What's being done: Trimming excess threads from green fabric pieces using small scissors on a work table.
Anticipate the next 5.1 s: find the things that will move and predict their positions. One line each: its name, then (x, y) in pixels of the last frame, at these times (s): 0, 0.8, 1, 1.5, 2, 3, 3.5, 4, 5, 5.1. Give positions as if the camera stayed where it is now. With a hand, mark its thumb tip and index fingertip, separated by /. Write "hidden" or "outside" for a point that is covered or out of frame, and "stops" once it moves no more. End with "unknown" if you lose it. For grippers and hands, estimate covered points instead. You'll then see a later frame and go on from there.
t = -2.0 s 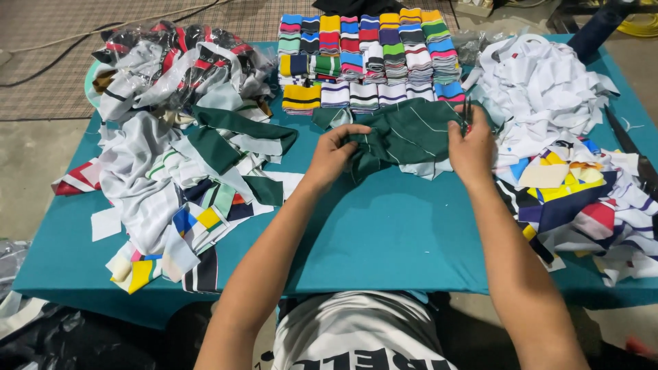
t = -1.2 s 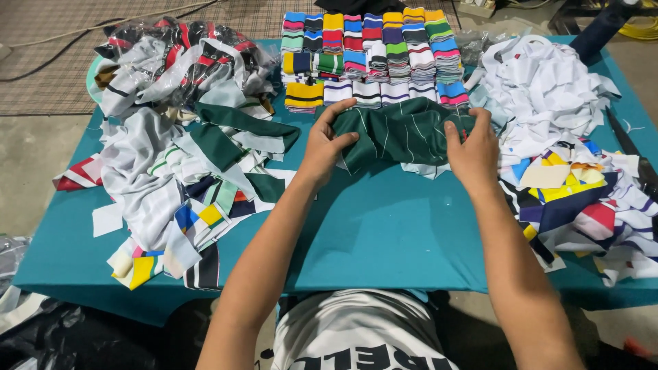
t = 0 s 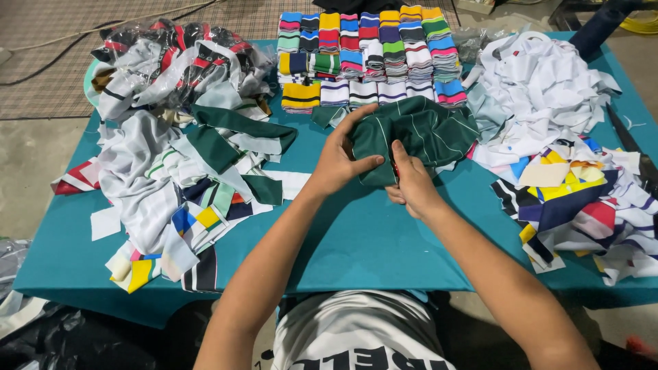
dark green fabric with thin white stripes: (409, 136) (408, 135) (410, 135) (410, 136) (411, 136) (400, 133) (396, 127) (391, 125) (404, 129) (404, 129)
small red-handled thread scissors: (396, 169) (396, 168) (397, 167) (398, 168) (399, 167) (423, 153) (457, 126) (463, 123) (397, 162) (396, 161)
left hand: (382, 157)/(371, 101) (381, 157)/(369, 99) (383, 160)/(374, 102) (384, 165)/(376, 105) (389, 170)/(384, 107) (342, 124)/(355, 116) (347, 121)/(342, 84) (332, 106)/(333, 76) (366, 139)/(356, 101) (367, 143)/(356, 100)
right hand: (397, 141)/(388, 182) (397, 142)/(391, 181) (398, 143)/(390, 178) (399, 142)/(392, 178) (403, 138)/(394, 173) (399, 150)/(416, 149) (449, 119)/(455, 103) (452, 112)/(449, 103) (404, 139)/(379, 162) (403, 141)/(379, 166)

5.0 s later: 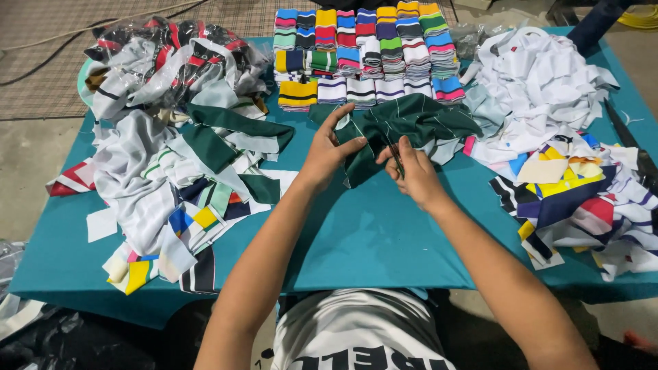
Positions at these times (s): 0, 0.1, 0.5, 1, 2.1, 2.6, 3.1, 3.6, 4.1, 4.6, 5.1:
small red-handled thread scissors: (397, 160) (395, 159) (390, 172) (389, 167) (394, 165) (395, 164) stops
left hand: (366, 137)/(355, 99) (366, 141)/(354, 98) (376, 157)/(367, 100) (383, 152)/(367, 96) (389, 159)/(376, 102) (394, 165)/(381, 103) (394, 167)/(381, 100) (394, 172)/(385, 102) (393, 177)/(389, 105) (392, 179)/(391, 105) (390, 172)/(382, 100)
right hand: (403, 137)/(379, 160) (402, 139)/(379, 164) (391, 140)/(385, 189) (391, 144)/(382, 178) (396, 141)/(389, 177) (399, 140)/(393, 176) (399, 141)/(397, 177) (401, 140)/(393, 174) (400, 140)/(391, 175) (402, 139)/(392, 174) (405, 136)/(389, 172)

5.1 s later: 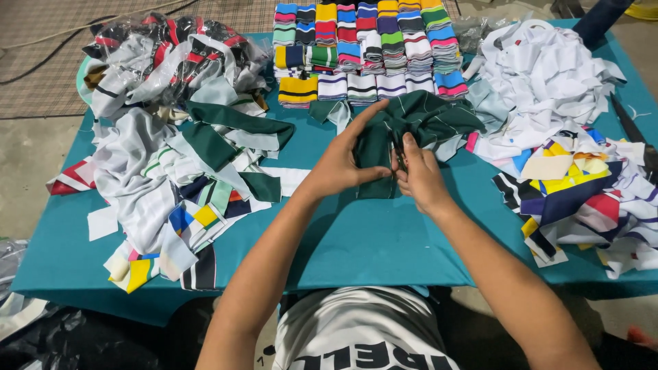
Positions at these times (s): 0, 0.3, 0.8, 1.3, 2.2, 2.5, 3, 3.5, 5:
dark green fabric with thin white stripes: (404, 123) (387, 131) (388, 107) (399, 94) (377, 126) stops
small red-handled thread scissors: (401, 157) (430, 138) (472, 108) (497, 34) (390, 166) stops
left hand: (392, 169)/(384, 96) (328, 111)/(341, 106) (323, 108)/(321, 71) (317, 104)/(334, 63) (363, 140)/(357, 93) (371, 151)/(366, 99) (370, 152)/(365, 100) (374, 156)/(371, 101) (377, 162)/(374, 101)
right hand: (407, 133)/(391, 169) (408, 139)/(430, 119) (458, 101)/(458, 93) (452, 55)/(464, 39) (383, 143)/(377, 166) (386, 139)/(379, 162) (386, 140)/(381, 168) stops

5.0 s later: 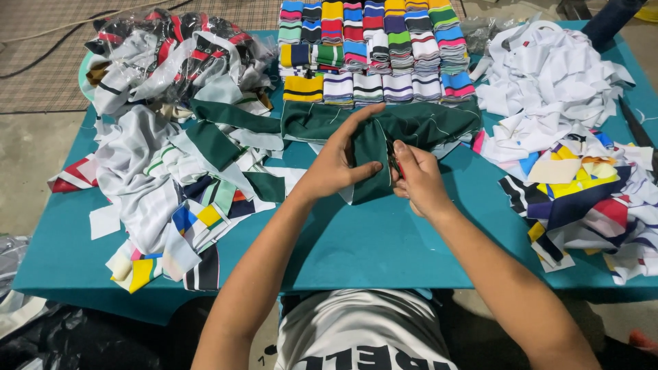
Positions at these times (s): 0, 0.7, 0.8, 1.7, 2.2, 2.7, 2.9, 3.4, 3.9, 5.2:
dark green fabric with thin white stripes: (386, 129) (387, 131) (386, 130) (380, 131) (375, 131) (398, 142) (392, 143) (410, 134) stops
small red-handled thread scissors: (396, 164) (398, 166) (398, 165) (404, 157) (434, 130) (466, 120) (443, 132) (510, 108) (396, 162) (393, 162)
left hand: (383, 164)/(382, 103) (382, 167)/(382, 102) (382, 168)/(382, 102) (375, 156)/(375, 106) (327, 127)/(326, 95) (361, 141)/(365, 129) (367, 156)/(364, 135) (350, 124)/(362, 94) (364, 138)/(355, 102) (382, 154)/(366, 101)
right hand: (397, 142)/(390, 169) (396, 142)/(388, 167) (398, 141)/(391, 167) (404, 135)/(390, 159) (428, 132)/(430, 126) (438, 127)/(460, 101) (433, 140)/(437, 127) (502, 95)/(501, 82) (397, 147)/(383, 158) (392, 134)/(391, 176)

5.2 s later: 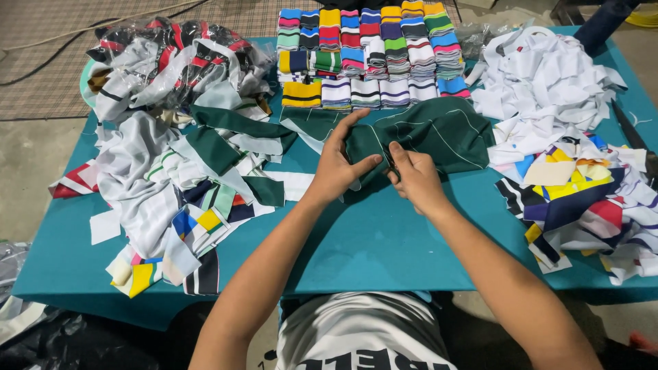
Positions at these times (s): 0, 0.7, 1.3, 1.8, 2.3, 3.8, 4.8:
dark green fabric with thin white stripes: (407, 136) (406, 135) (408, 134) (407, 134) (407, 133) (408, 133) (393, 133)
small red-handled thread scissors: (393, 165) (392, 165) (394, 164) (395, 164) (395, 162) (395, 161) (492, 131)
left hand: (382, 158)/(365, 106) (382, 158)/(366, 106) (384, 161)/(368, 107) (388, 163)/(372, 107) (389, 166)/(375, 109) (392, 175)/(385, 114) (328, 114)/(326, 85)
right hand: (392, 139)/(391, 179) (393, 136)/(393, 180) (394, 138)/(392, 180) (396, 139)/(392, 177) (399, 139)/(392, 174) (400, 140)/(391, 174) (479, 113)/(472, 126)

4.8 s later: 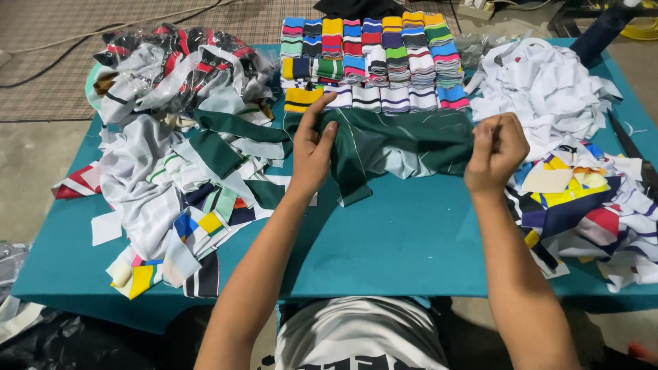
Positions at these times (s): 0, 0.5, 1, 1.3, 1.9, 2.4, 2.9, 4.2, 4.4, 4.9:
dark green fabric with thin white stripes: (396, 139) (403, 136) (414, 145) (416, 148) stops
small red-handled thread scissors: (493, 139) (509, 124) (398, 168) (394, 174) (386, 166) (388, 168) (389, 167) (396, 164) stops
left hand: (332, 119)/(331, 91) (329, 123)/(330, 106) (364, 148)/(355, 108) (381, 168)/(371, 111) (368, 146)/(357, 110) (381, 159)/(375, 122) (383, 161)/(375, 121) (391, 174)/(381, 121) stops
right hand: (481, 120)/(474, 133) (502, 112)/(497, 105) (404, 147)/(391, 183) (394, 147)/(392, 186) (389, 146)/(387, 179) (390, 147)/(383, 175) (393, 147)/(384, 175) (400, 142)/(394, 173) stops

